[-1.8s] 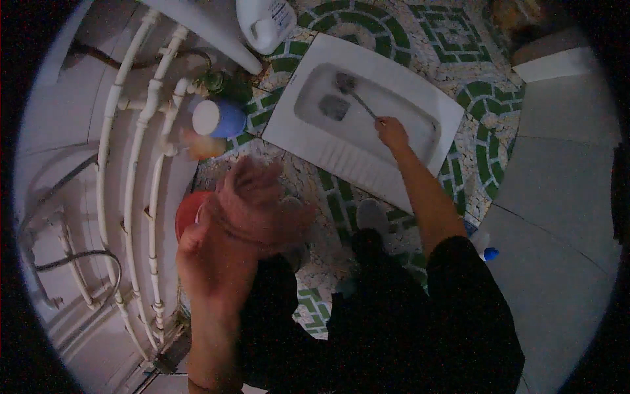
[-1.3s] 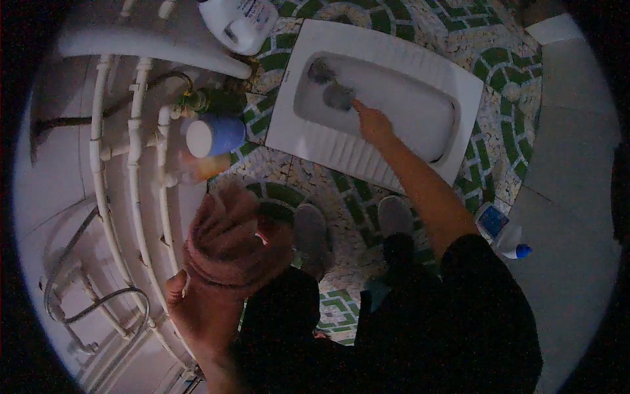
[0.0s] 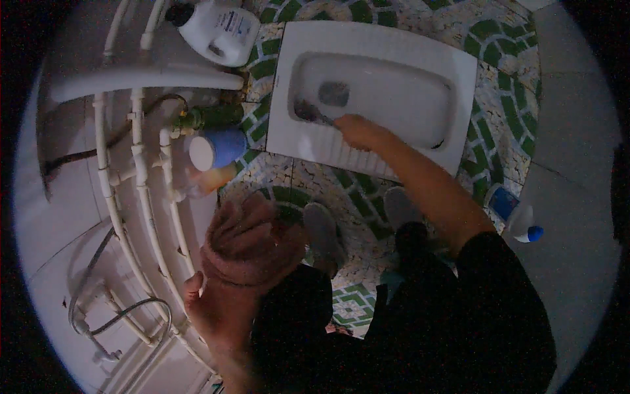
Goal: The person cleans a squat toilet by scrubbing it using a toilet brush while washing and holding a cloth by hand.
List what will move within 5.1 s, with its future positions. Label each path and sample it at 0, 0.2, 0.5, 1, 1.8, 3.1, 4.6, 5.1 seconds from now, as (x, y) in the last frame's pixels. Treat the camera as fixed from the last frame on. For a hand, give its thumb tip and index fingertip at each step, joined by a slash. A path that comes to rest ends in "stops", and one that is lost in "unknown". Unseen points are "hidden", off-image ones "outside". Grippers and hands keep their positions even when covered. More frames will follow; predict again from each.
toilet brush: (320, 116) (325, 99) (322, 86) (329, 117) (350, 124) (365, 99) (444, 119) (442, 129)
pink cloth: (251, 242) (249, 240) (255, 241) (250, 241) (246, 263) hidden (258, 258) (265, 258)
left hand: (195, 272)/(217, 238) (196, 273)/(219, 237) (197, 272)/(221, 235) (198, 270)/(219, 235) (195, 289)/(219, 250) unknown
right hand: (344, 128)/(335, 126) (347, 132)/(336, 123) (341, 121)/(332, 106) (358, 120)/(345, 119) (398, 140)/(381, 131) (404, 124)/(392, 107) (446, 152)/(442, 162) (439, 157)/(433, 166)

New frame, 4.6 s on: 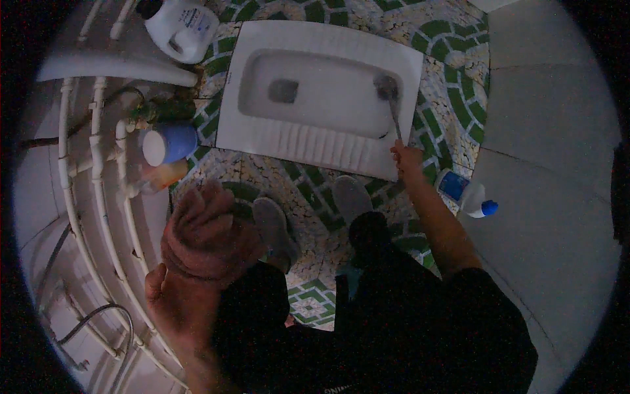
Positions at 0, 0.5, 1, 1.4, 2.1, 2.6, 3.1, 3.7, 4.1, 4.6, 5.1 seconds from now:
toilet brush: (393, 111) (391, 120) (394, 109) (380, 107) (390, 119) (401, 103) (391, 140) (392, 139) (299, 90) (404, 105) (400, 120)
pink cloth: (209, 234) (215, 233) (222, 229) (229, 227) (225, 225) (230, 229) (214, 229) (212, 230) (223, 225) (219, 220) (226, 229)
left hand: (160, 263)/(181, 226) (163, 264)/(187, 222) (167, 254)/(190, 217) (173, 254)/(191, 213) (175, 260)/(193, 221) (184, 260)/(198, 218) (173, 273)/(184, 224) (167, 245)/(195, 210) (172, 266)/(193, 216) (173, 230)/(213, 184) (173, 241)/(218, 179)
right hand: (396, 142)/(392, 153) (388, 146)/(382, 155) (407, 141)/(401, 149) (376, 131)/(369, 140) (391, 145)/(385, 152) (416, 133)/(420, 132) (419, 172)/(411, 159) (425, 161)/(421, 153) (333, 107)/(320, 95) (441, 133)/(415, 112) (440, 153)/(421, 132)

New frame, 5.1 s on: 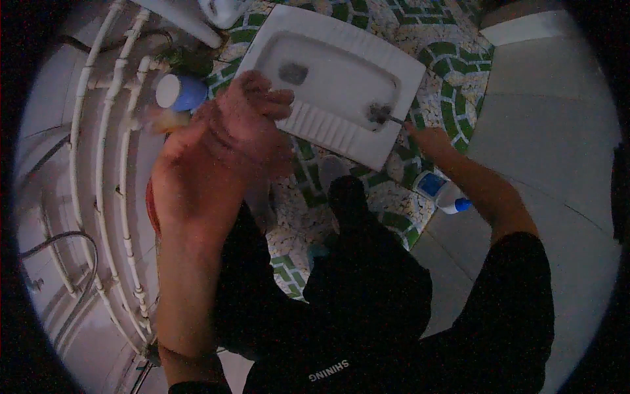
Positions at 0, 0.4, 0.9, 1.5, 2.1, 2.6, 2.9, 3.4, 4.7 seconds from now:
toilet brush: (391, 118) (384, 127) (380, 125) (391, 121) (389, 104) (351, 78) (347, 84) (396, 113) (374, 107)
pink cloth: (246, 123) (266, 114) (260, 119) (294, 111) (254, 108) (261, 105) (252, 109) (259, 104) (252, 110)
left hand: (202, 116)/(251, 87) (270, 115)/(291, 69) (227, 122)/(243, 95) (254, 125)/(262, 95) (242, 117)/(243, 101) (270, 135)/(266, 114) (262, 138)/(264, 120) stops
right hand: (422, 154)/(407, 133) (406, 156)/(397, 134) (402, 149)/(393, 131) (408, 151)/(399, 130) (402, 139)/(397, 117) (367, 105)/(369, 105) (357, 111)/(361, 118) (390, 145)/(392, 151) (373, 136)/(372, 139)

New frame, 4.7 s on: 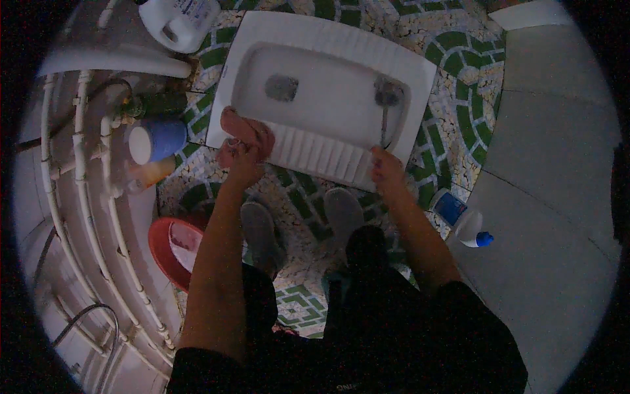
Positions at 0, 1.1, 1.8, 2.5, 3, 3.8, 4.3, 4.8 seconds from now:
toilet brush: (385, 116) (351, 33) (294, 31) (233, 110) (321, 45) (335, 67) (350, 47) (367, 36)
left hand: (263, 161)/(261, 139) (268, 159)/(264, 136) (271, 157)/(267, 135) (263, 159)/(258, 135) (268, 160)/(266, 137) (261, 152)/(262, 134) (257, 154)/(259, 133) (261, 144)/(258, 135)
right hand: (386, 151)/(385, 154) (379, 80)/(366, 54) (326, 58)/(314, 36) (279, 113)/(260, 101) (374, 85)/(355, 59) (373, 109)/(363, 81) (376, 100)/(370, 75) (382, 89)/(381, 64)

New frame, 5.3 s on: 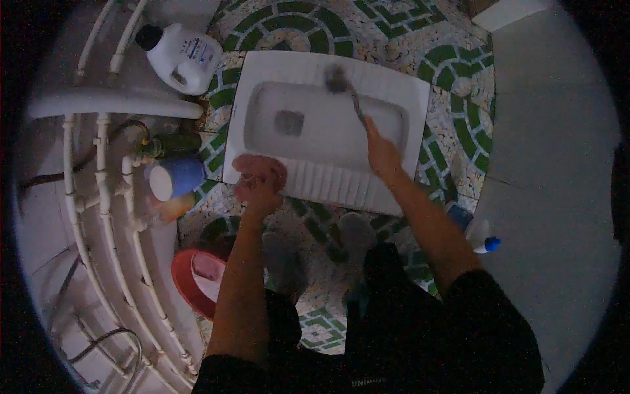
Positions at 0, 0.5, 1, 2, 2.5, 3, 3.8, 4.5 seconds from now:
toilet brush: (352, 96) (358, 96) (382, 68) (411, 112) (428, 124) (409, 76) (387, 75) (359, 97)
right hand: (378, 133)/(372, 111) (380, 141)/(373, 118) (396, 129)/(394, 101) (417, 153)/(422, 133) (430, 166)/(438, 147) (416, 128)/(419, 104) (394, 122)/(395, 104) (374, 136)/(375, 122)

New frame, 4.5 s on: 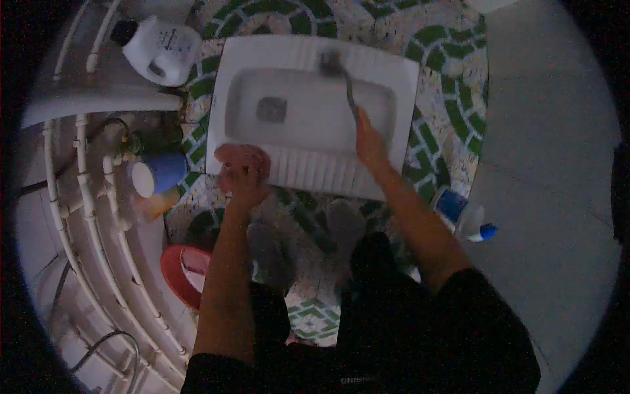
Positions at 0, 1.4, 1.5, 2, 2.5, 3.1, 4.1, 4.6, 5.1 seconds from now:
toilet brush: (346, 82) (297, 43) (277, 61) (244, 77) (276, 114) (253, 104) (272, 83) (260, 90) (251, 137)
pink cloth: (242, 164) (252, 158) (245, 162) (247, 160) (257, 155) (249, 160) (255, 157) (247, 160) (248, 172)
left hand: (263, 180)/(261, 154) (260, 172)/(257, 155) (261, 181)/(256, 154) (268, 185)/(260, 155) (276, 186)/(265, 157) (272, 186)/(261, 158) (277, 185)/(265, 159) (272, 185)/(265, 155) (267, 191)/(260, 176)
right hand: (363, 121)/(365, 107) (319, 79)/(312, 58) (310, 83)/(301, 65) (274, 102)/(262, 84) (287, 143)/(278, 128) (251, 122)/(251, 128) (277, 94)/(284, 100) (266, 102)/(260, 96) (265, 144)/(258, 139)

